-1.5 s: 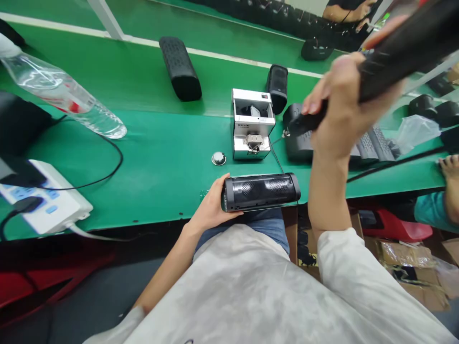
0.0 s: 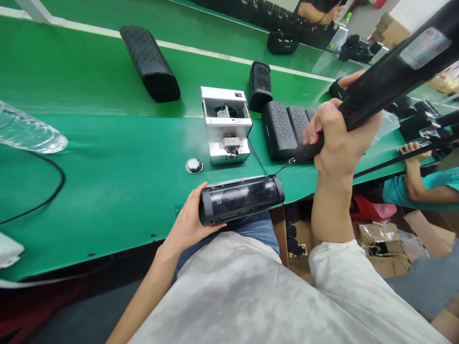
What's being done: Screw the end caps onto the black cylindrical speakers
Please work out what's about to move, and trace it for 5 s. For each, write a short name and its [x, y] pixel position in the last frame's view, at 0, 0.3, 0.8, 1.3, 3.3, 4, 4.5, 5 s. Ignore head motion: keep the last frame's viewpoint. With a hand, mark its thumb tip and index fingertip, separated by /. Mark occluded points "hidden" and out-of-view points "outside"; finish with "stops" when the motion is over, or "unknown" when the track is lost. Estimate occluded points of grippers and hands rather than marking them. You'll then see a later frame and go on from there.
black electric screwdriver: [380, 86] [345, 120] [344, 119] [379, 78] [227, 244] [231, 228] [231, 216] hidden
left hand: [226, 221]/[209, 182] [226, 221]/[214, 186] [226, 221]/[211, 186] [227, 220]/[211, 182] [233, 218]/[211, 181] [239, 223]/[214, 182] [241, 224]/[217, 181] [232, 219]/[206, 180]
right hand: [321, 104]/[337, 90] [302, 129]/[318, 126] [300, 130]/[311, 128] [346, 63]/[348, 50] [183, 238]/[199, 221] [193, 228]/[199, 206] [205, 229]/[229, 208] unknown

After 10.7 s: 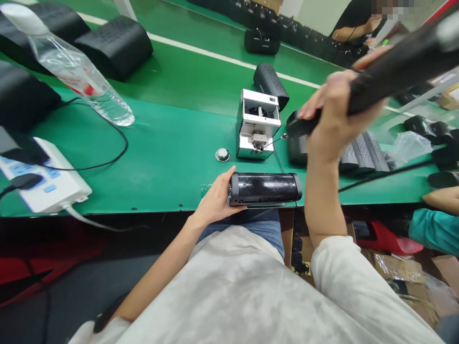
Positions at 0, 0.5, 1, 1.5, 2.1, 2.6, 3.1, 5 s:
black electric screwdriver: [380, 81] [324, 62] [439, 191] [427, 176] [393, 182] [408, 179] hidden hidden
black cylindrical speaker: [265, 188] [264, 190] [265, 188] [262, 189] [258, 189] [265, 192] [182, 146] [244, 81]
left hand: [244, 206]/[235, 166] [244, 206]/[236, 166] [249, 209]/[236, 165] [243, 206]/[232, 168] [235, 202]/[229, 173] [240, 210]/[237, 170] [162, 169]/[136, 145] unknown
right hand: [332, 58]/[354, 62] [293, 69]/[306, 64] [443, 163]/[456, 180] [360, 163]/[381, 162] [345, 171]/[357, 174] [360, 174]/[382, 164] unknown

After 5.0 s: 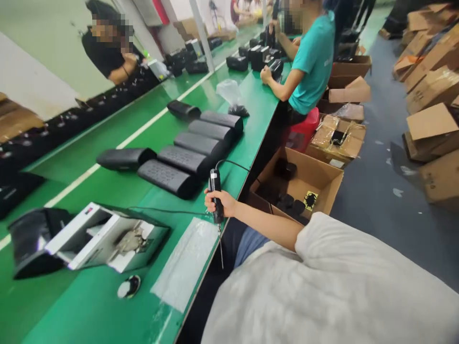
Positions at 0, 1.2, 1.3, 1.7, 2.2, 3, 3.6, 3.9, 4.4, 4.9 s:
black electric screwdriver: hidden [180, 148] [157, 154] outside outside outside outside outside outside outside

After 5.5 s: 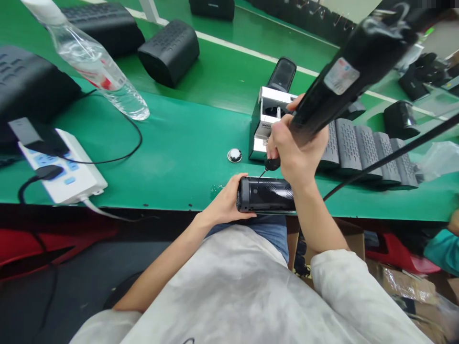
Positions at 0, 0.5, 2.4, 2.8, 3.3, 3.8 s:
black electric screwdriver: [330, 94] [321, 117] [384, 130] [378, 131] [371, 132] [385, 56]
black cylindrical speaker: [271, 195] [270, 196] [277, 198] [261, 199] [277, 196] [275, 196]
left hand: [256, 216]/[250, 175] [257, 217]/[251, 175] [259, 222]/[251, 179] [259, 227]/[253, 181] [258, 221]/[251, 177] [256, 214]/[251, 174]
right hand: [279, 117]/[292, 108] [270, 133]/[286, 124] [341, 109]/[370, 105] unknown

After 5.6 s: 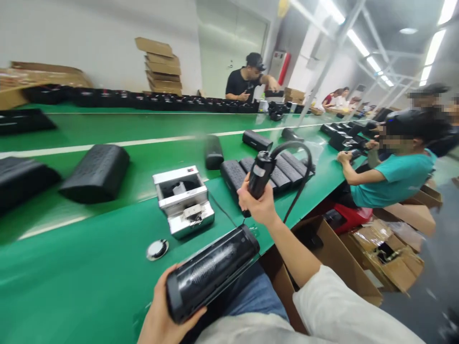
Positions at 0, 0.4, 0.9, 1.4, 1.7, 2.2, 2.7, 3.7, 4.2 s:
black electric screwdriver: [258, 180] [261, 171] [205, 145] [205, 156] [240, 249] outside outside hidden hidden
black cylindrical speaker: [214, 270] [224, 266] [222, 267] [215, 269] [227, 261] [221, 273] [218, 277] [226, 262] [228, 263]
left hand: [199, 297]/[179, 267] [207, 309]/[182, 267] [208, 308]/[182, 266] [203, 293]/[175, 256] [218, 303]/[186, 257] [223, 304]/[178, 263] [225, 301]/[184, 263] [216, 304]/[177, 262] [220, 305]/[179, 261]
right hand: [236, 188]/[247, 184] [236, 188]/[248, 174] [168, 164]/[187, 153] [169, 169]/[185, 157] [169, 282]/[212, 250] outside outside unknown

